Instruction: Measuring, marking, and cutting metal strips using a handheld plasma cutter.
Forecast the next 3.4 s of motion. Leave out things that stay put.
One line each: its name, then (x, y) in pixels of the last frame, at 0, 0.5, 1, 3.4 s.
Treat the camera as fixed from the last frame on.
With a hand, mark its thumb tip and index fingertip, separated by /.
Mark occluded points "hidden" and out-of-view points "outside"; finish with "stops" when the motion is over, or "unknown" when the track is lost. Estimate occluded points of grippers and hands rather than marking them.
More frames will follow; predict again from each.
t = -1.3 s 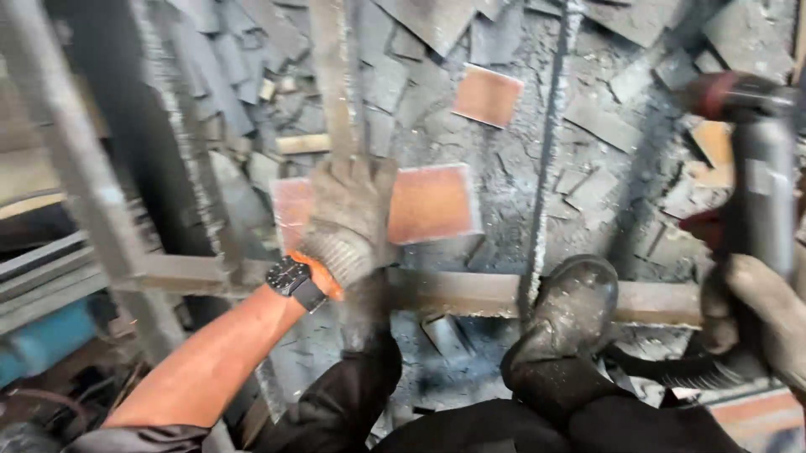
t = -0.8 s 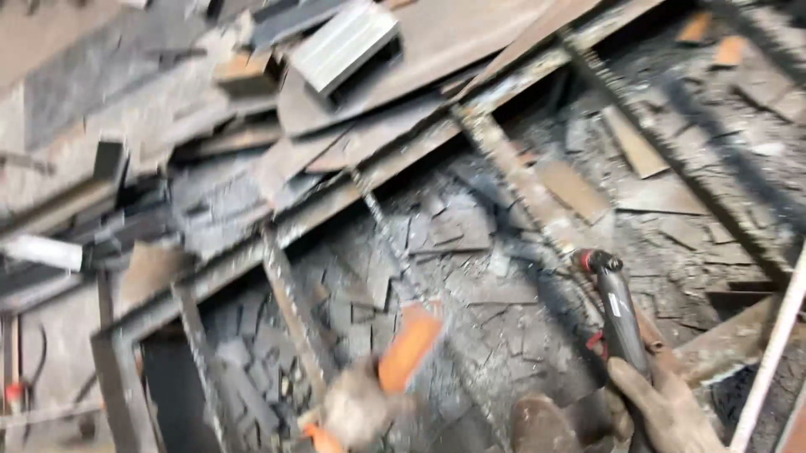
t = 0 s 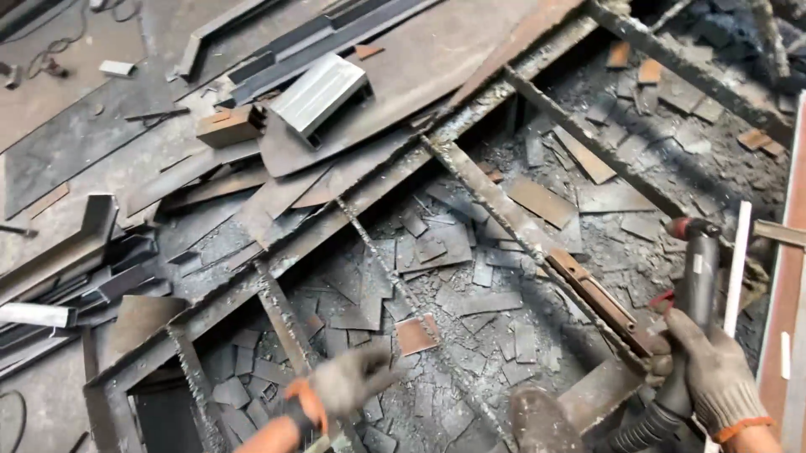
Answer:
plasma cutter torch with black hose: (696, 289) outside outside hidden
left hand: (371, 385)/(361, 377) (362, 388)/(367, 362) (422, 332)/(414, 326) (429, 413)/(401, 311)
right hand: (675, 317)/(664, 318) outside outside/(777, 416) unknown

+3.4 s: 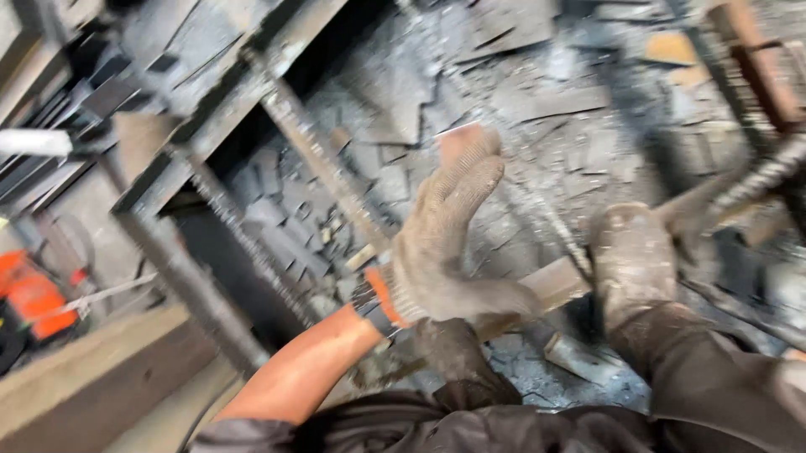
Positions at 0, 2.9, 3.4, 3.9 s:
left hand: (523, 314)/(475, 171) (395, 295)/(392, 285) (421, 245)/(418, 242) (629, 234)/(611, 212)

